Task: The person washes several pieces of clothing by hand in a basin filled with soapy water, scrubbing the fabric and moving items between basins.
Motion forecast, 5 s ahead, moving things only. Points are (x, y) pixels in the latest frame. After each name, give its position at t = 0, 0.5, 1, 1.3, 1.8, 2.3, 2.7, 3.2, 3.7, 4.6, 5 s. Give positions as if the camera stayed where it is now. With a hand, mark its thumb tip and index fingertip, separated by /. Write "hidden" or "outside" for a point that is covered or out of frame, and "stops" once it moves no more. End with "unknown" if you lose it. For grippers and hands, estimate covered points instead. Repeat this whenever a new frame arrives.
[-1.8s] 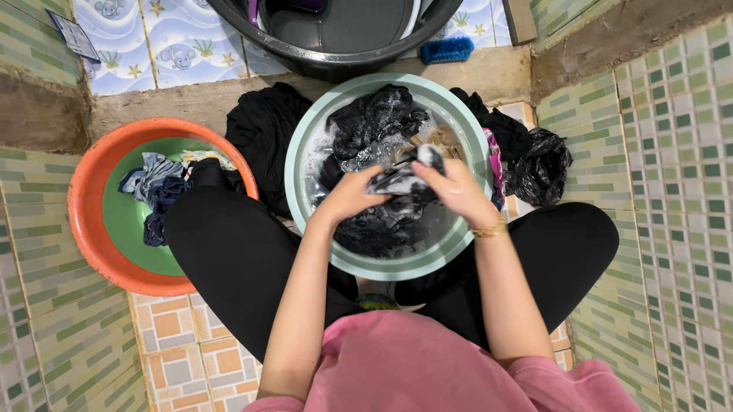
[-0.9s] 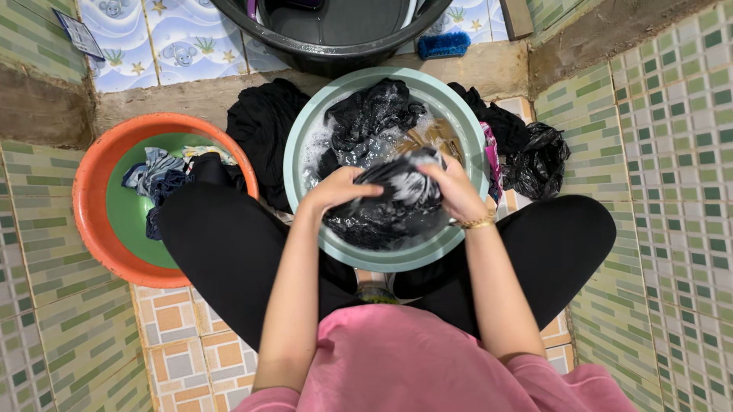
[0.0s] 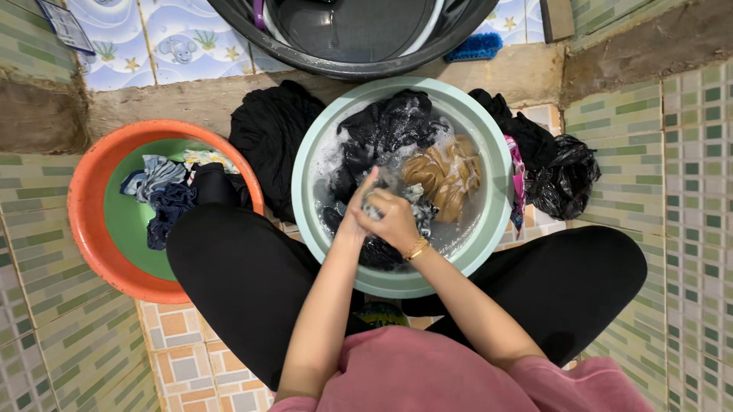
black-and-white patterned garment: (384, 204) (378, 200) (378, 208) (393, 217) (406, 213) (401, 218) (414, 228) (399, 205) (382, 216) (395, 207) (404, 218)
left hand: (373, 174)/(386, 178) (363, 179)/(370, 179) (376, 179)/(387, 184) (389, 181)/(400, 185) (412, 206)/(405, 201) (375, 218)/(361, 201) (400, 241)/(397, 215) (381, 191)/(375, 186) (373, 188)/(368, 186) (357, 199)/(364, 174) (395, 218)/(391, 202)
right hand: (365, 208)/(373, 202) (376, 205)/(383, 187) (369, 208)/(379, 211) (397, 172)/(404, 170) (403, 220)/(421, 184) (428, 216)/(433, 201) (422, 246)/(425, 222) (420, 191)/(428, 168) (386, 200)/(388, 189) (421, 205)/(422, 196) (412, 239)/(417, 225)

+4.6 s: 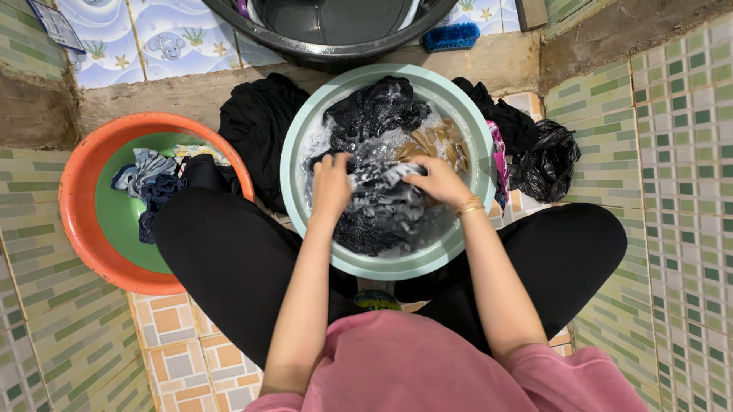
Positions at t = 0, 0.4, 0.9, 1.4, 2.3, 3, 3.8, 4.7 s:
black-and-white patterned garment: (380, 183) (388, 190) (382, 173) (361, 195) (366, 197) (400, 191) (386, 168) (373, 193)
left hand: (343, 177)/(349, 153) (377, 187)/(373, 173) (368, 186)/(366, 172) (357, 166)/(367, 181) (358, 168)/(364, 172) (390, 186)/(397, 165) (355, 177)/(338, 159) (372, 165)/(380, 167)
right hand: (404, 179)/(405, 171) (396, 211)/(402, 199) (388, 162)/(400, 136) (357, 187)/(363, 187) (370, 184)/(371, 181) (404, 147)/(405, 164) (419, 157)/(427, 142) (378, 156)/(380, 167)

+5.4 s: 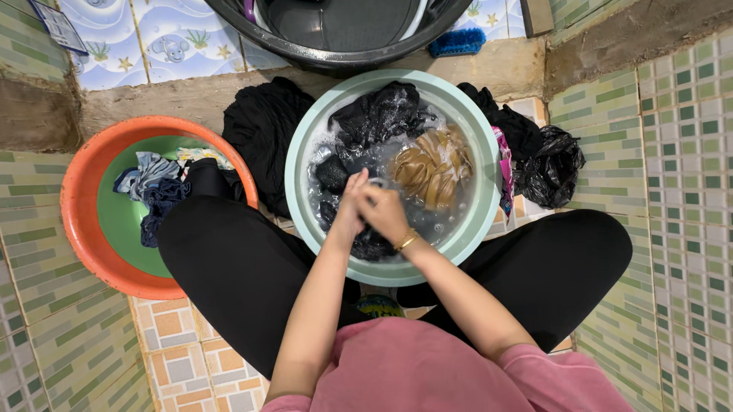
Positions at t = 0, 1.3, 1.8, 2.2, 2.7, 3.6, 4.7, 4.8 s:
black-and-white patterned garment: (371, 200) (392, 191) (376, 213) (385, 209) (390, 199) (376, 201) stops
left hand: (363, 174)/(364, 175) (370, 176)/(369, 170) (368, 174)/(373, 176) (380, 173)/(390, 177) (398, 204)/(393, 175) (366, 177)/(361, 173) (368, 183)/(361, 181) (372, 185)/(362, 183)
right hand: (358, 198)/(359, 197) (420, 161)/(416, 156) (370, 187)/(375, 183) (391, 160)/(395, 166) (391, 189)/(389, 186) (382, 196)/(384, 171) (386, 210)/(384, 192) (390, 196)/(386, 188)

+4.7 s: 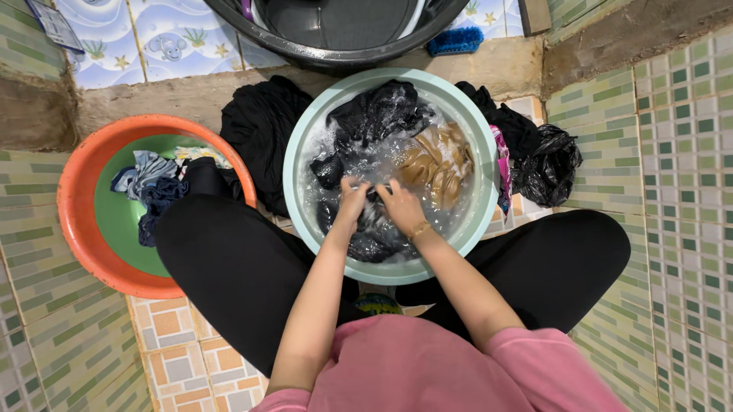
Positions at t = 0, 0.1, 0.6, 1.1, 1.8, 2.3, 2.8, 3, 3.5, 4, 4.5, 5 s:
black-and-white patterned garment: (373, 204) (375, 202) (383, 203) (387, 176) (379, 199) (386, 185) (400, 180) (390, 192) (380, 196) (412, 179) (443, 178) (452, 159)
left hand: (364, 182)/(357, 180) (368, 183)/(358, 182) (377, 174)/(386, 180) (415, 168)/(394, 170) (365, 205)/(369, 180) (397, 219)/(377, 161) (378, 190)/(371, 170) (374, 200)/(379, 174) (366, 197)/(366, 175) (421, 208)/(418, 182) (462, 219)/(463, 177) (444, 240)/(422, 151)
right hand: (382, 208)/(380, 190) (386, 195)/(382, 187) (382, 171)/(388, 173) (367, 215)/(369, 179) (392, 210)/(391, 193) (384, 193)/(387, 172) (430, 189)/(432, 161) (389, 217)/(392, 166) (388, 207)/(385, 189) (398, 228)/(428, 157) (425, 208)/(423, 188) (427, 196)/(435, 170)

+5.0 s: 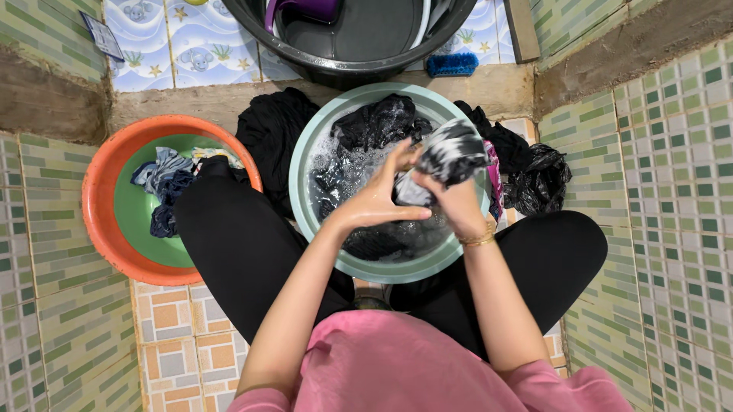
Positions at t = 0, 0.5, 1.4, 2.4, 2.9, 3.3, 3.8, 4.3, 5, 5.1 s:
black-and-white patterned garment: (444, 160) (416, 156) (350, 122) (183, 192) (175, 180) stops
black garment with waistband: (376, 241) (376, 241) (376, 241) (376, 241) (376, 241) (376, 241) (376, 241) (376, 209) (392, 199) (395, 198)
left hand: (428, 217)/(410, 137) (415, 204)/(414, 195) (347, 172)/(301, 118) (129, 234)/(105, 221) (143, 192)/(131, 165) (349, 177)/(348, 160) (365, 176)/(368, 170) (359, 172)/(361, 164) (366, 193)/(360, 180) (368, 195)/(359, 177)
right hand: (414, 179)/(422, 156) (396, 170)/(405, 154) (360, 172)/(357, 126) (118, 190)/(115, 188) (210, 179)/(197, 167) (365, 176)/(354, 166) (367, 229)/(377, 208) (390, 177)/(397, 172) (419, 183)/(423, 179) (425, 176)/(422, 175)

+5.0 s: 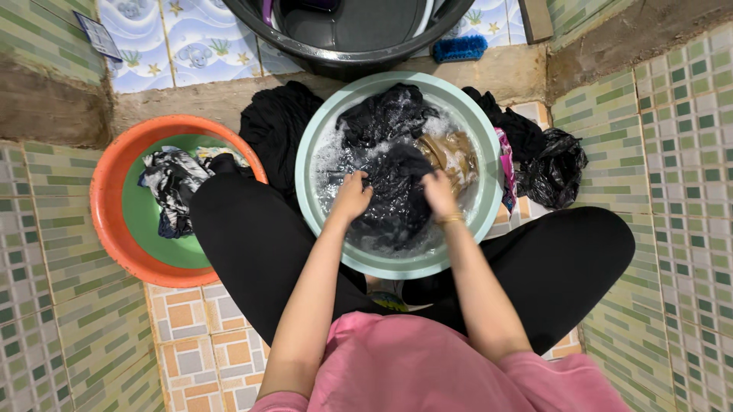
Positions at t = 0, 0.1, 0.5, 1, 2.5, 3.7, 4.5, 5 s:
black garment with waistband: (396, 192) (399, 192) (408, 188) (403, 175) (374, 177) (387, 177) (378, 180) (389, 183)
left hand: (369, 188)/(362, 175) (371, 190)/(361, 171) (378, 170)/(375, 163) (377, 164)/(373, 151) (334, 149)/(332, 144) (371, 174)/(364, 169) (373, 155)/(374, 166) (391, 185)/(379, 170)
right hand: (424, 176)/(427, 170) (431, 169)/(427, 167) (451, 164)/(439, 151) (455, 142)/(459, 133) (403, 195)/(413, 180) (402, 184)/(412, 181) (396, 190)/(397, 174) (410, 177)/(404, 175)

